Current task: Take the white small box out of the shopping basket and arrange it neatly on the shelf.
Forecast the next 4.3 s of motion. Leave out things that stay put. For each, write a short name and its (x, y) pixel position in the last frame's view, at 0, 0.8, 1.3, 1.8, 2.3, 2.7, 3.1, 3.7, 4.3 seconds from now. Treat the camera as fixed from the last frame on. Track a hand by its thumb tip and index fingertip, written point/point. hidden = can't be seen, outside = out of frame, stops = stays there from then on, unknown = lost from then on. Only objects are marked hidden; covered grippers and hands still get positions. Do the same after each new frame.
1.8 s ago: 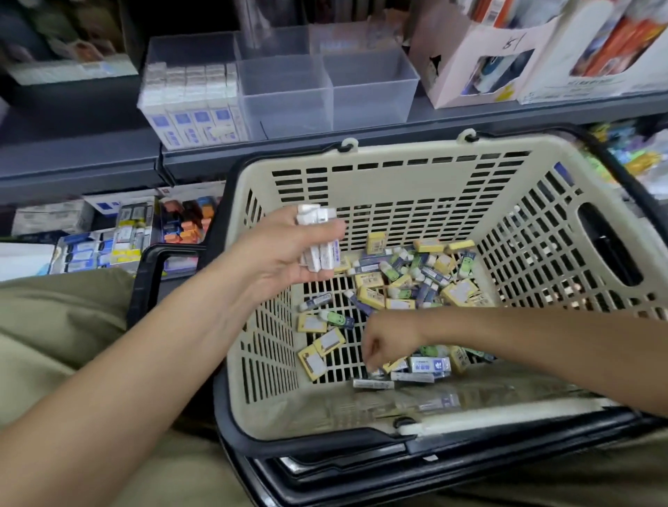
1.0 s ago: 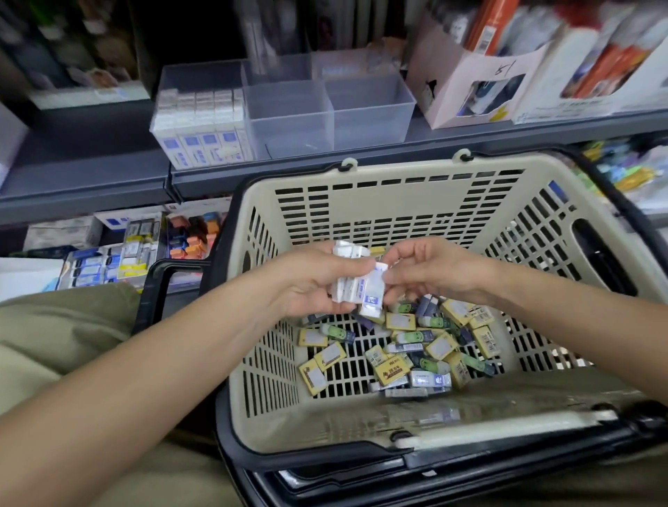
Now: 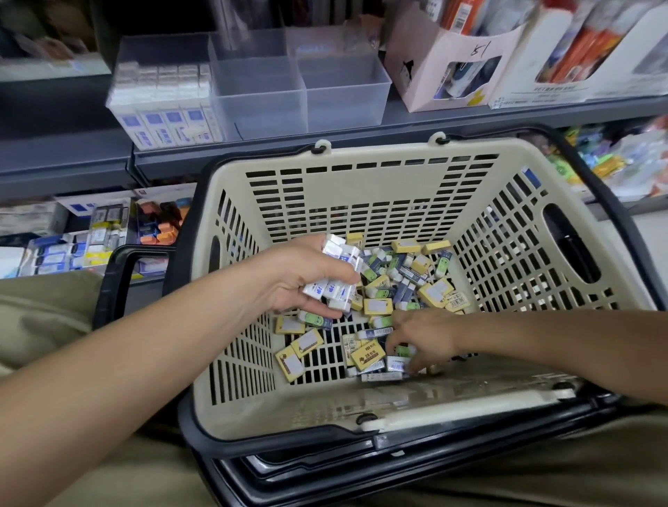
bunch of small white boxes: (335, 273) (358, 248) (355, 254) (356, 254) (357, 255) (355, 253) (349, 250) (345, 230) (365, 254)
small white box with blue label: (399, 364) (382, 252) (371, 260) (373, 259) (372, 260) (370, 258) (364, 256) hidden hidden
small white box with blue label: (382, 376) (382, 376) (382, 376) (382, 376) (382, 376) (382, 376) (366, 359) (380, 229) (379, 257)
left hand: (359, 286)/(359, 262) (395, 251)/(387, 243) (384, 259)/(374, 244) (385, 258)/(376, 242) (384, 258)/(375, 242) (382, 258)/(373, 242) (378, 252)/(366, 237) (376, 219)/(360, 215) (395, 264)/(388, 245)
right hand: (406, 373)/(387, 352) (384, 258)/(382, 241) (400, 370)/(387, 364) (405, 366)/(398, 368) (388, 366)/(385, 357) (392, 358)/(387, 358) (382, 350)/(381, 351) (386, 253)/(386, 263) (377, 275)/(381, 284)

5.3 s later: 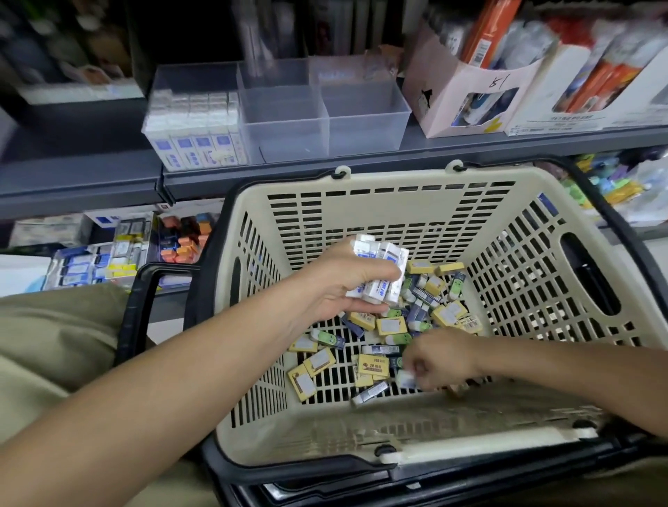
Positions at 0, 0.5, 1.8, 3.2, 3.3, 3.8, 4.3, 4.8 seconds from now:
bunch of small white boxes: (378, 271) (299, 191) (89, 91) (83, 80) (91, 84) (85, 92) (79, 88) (79, 98)
small white box with blue label: (407, 378) (355, 218) (151, 86) hidden hidden hidden hidden hidden
small white box with blue label: hidden hidden hidden (145, 59) (145, 58) (163, 81) hidden hidden
left hand: (398, 279)/(390, 254) (322, 201)/(310, 173) (113, 85)/(96, 73) (116, 71)/(97, 60) (120, 74)/(100, 63) (109, 74)/(99, 72) (83, 58)/(107, 69) (94, 82)/(88, 78)
right hand: (411, 370)/(413, 365) (369, 221)/(360, 203) (156, 71)/(159, 85) (146, 35)/(137, 32) (152, 36)/(141, 29) (154, 70)/(153, 74) (79, 56)/(60, 55) (125, 24)/(122, 27)

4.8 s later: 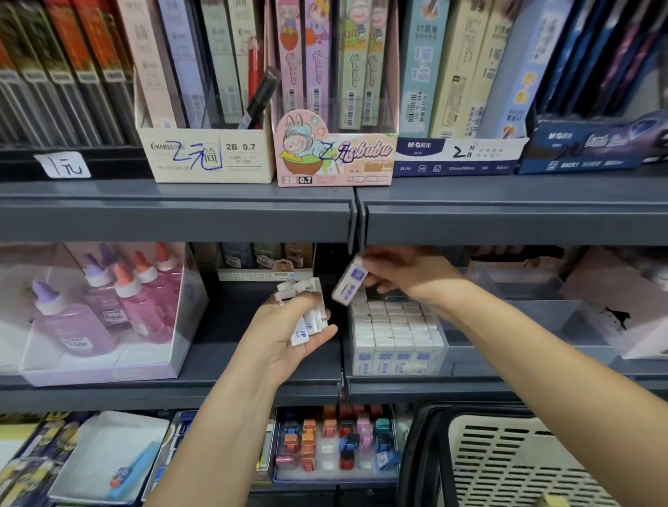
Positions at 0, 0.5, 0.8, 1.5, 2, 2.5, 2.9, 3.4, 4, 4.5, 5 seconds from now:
bunch of small white boxes: (303, 308) (317, 310) (318, 308) (322, 311) (308, 302) (312, 306) (309, 306) (323, 311) (307, 312) (309, 311) (330, 310)
small white box with blue label: hidden (335, 303) (336, 301) (355, 325) (347, 297) (379, 253) (356, 279) hidden hidden hidden hidden
small white box with blue label: hidden hidden hidden hidden hidden hidden (319, 300) (344, 303) (363, 257) (356, 277) hidden
left hand: (321, 297)/(314, 291) (337, 303)/(323, 296) (339, 301)/(324, 292) (349, 302)/(339, 293) (331, 281)/(323, 283) (335, 292)/(326, 292) (325, 311)/(321, 295) (351, 309)/(342, 295) (335, 301)/(330, 289) (334, 301)/(332, 290) (335, 298)/(350, 292)
right hand: (361, 254)/(360, 258) (358, 274)/(351, 276) (351, 262)/(344, 269) (355, 299)/(351, 297) (353, 311)/(355, 295) (394, 244)/(392, 252) (358, 270)/(352, 270) (344, 277)/(343, 278) (366, 256)/(366, 257) (365, 268)/(358, 267) (346, 270)/(345, 276)

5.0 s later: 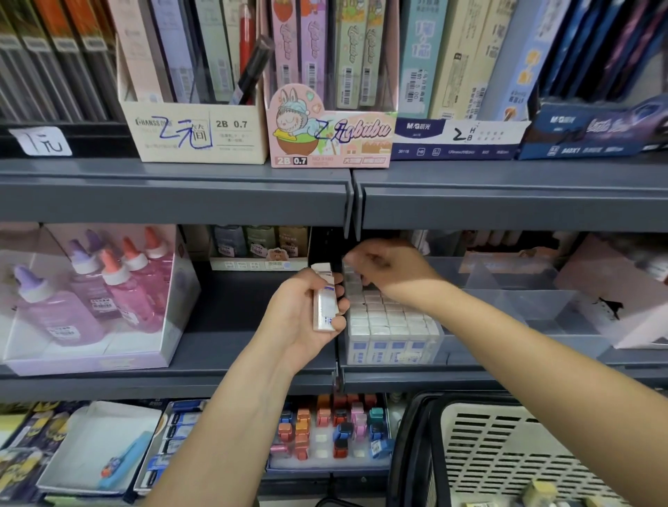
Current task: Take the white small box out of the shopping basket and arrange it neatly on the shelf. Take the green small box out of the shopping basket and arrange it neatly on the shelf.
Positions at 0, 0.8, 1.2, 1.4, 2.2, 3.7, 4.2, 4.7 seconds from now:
bunch of small white boxes: (325, 298) (322, 285) (331, 280) (334, 277) (371, 275) hidden hidden hidden
small white box with blue label: hidden (380, 252) (370, 289) (370, 288) hidden hidden hidden hidden
left hand: (330, 286)/(346, 280) (324, 275)/(329, 271) (330, 284)/(332, 269) (333, 284)/(335, 265) (379, 332)/(346, 291) outside outside outside
right hand: (342, 258)/(340, 264) (384, 246)/(382, 245) (368, 282)/(359, 287) (365, 263)/(360, 275) (371, 269)/(365, 268) outside outside outside/(556, 484)

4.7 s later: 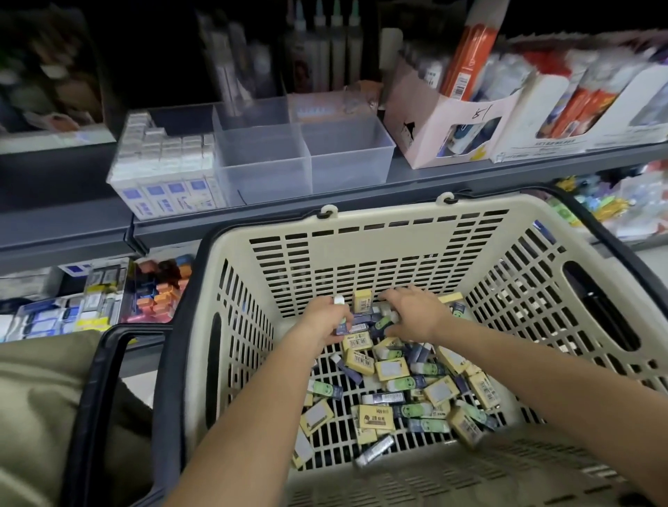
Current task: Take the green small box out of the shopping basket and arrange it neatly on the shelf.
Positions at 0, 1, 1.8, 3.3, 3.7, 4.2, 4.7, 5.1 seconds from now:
bunch of small green and navy boxes: (340, 314) (339, 329) (321, 323) (343, 309) (360, 271) (264, 202) (169, 187) (179, 191)
small green and navy box: hidden hidden hidden hidden hidden (343, 206) (243, 128) (227, 176)
left hand: (350, 322)/(351, 312) (350, 320)/(352, 317) (345, 313)/(330, 312) (366, 290)/(360, 297) (384, 271)/(373, 262) (295, 199)/(284, 191) (194, 180)/(178, 164) (205, 181)/(186, 169)
right hand: (382, 329)/(379, 294) (396, 345)/(393, 322) (364, 306)/(361, 295) (355, 304)/(368, 303) (369, 298)/(370, 259) (335, 225)/(327, 195) (243, 124)/(239, 118) (223, 159)/(223, 167)

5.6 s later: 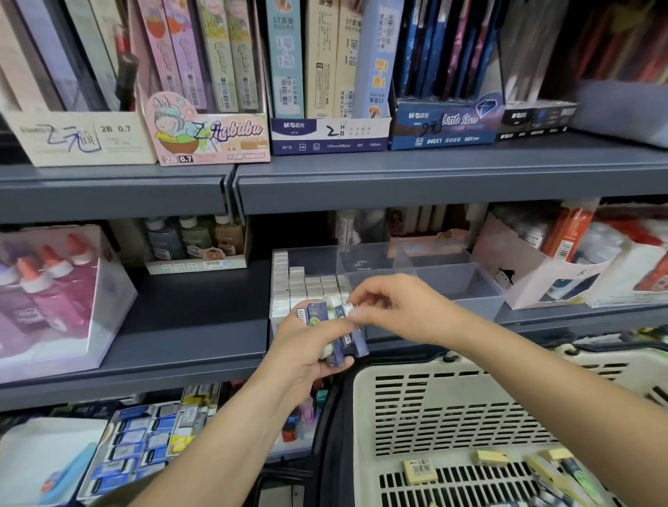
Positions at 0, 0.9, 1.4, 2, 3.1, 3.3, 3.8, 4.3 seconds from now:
bunch of small green and navy boxes: (334, 330) (319, 316) (329, 317) (314, 314) (325, 316) (309, 306) (305, 302) (310, 300)
small green and navy box: hidden (373, 285) (358, 303) (358, 303) (358, 303) (358, 303) (358, 303) hidden
small green and navy box: hidden hidden hidden (368, 268) (358, 291) (356, 295) (356, 295) hidden
small green and navy box: hidden hidden hidden hidden (349, 311) (368, 272) (356, 287) hidden
left hand: (359, 322)/(344, 309) (345, 303)/(329, 295) (355, 307)/(343, 302) (343, 296)/(332, 299) (351, 295)/(348, 295) (314, 275)/(318, 283) (312, 271)/(315, 277) (316, 270)/(321, 277)
right hand: (346, 311)/(346, 304) (360, 286)/(380, 275) (359, 283)/(359, 288) (378, 257)/(373, 248) (349, 283)/(349, 290) (374, 255)/(372, 253) (355, 280)/(351, 283) (329, 311)/(340, 308)

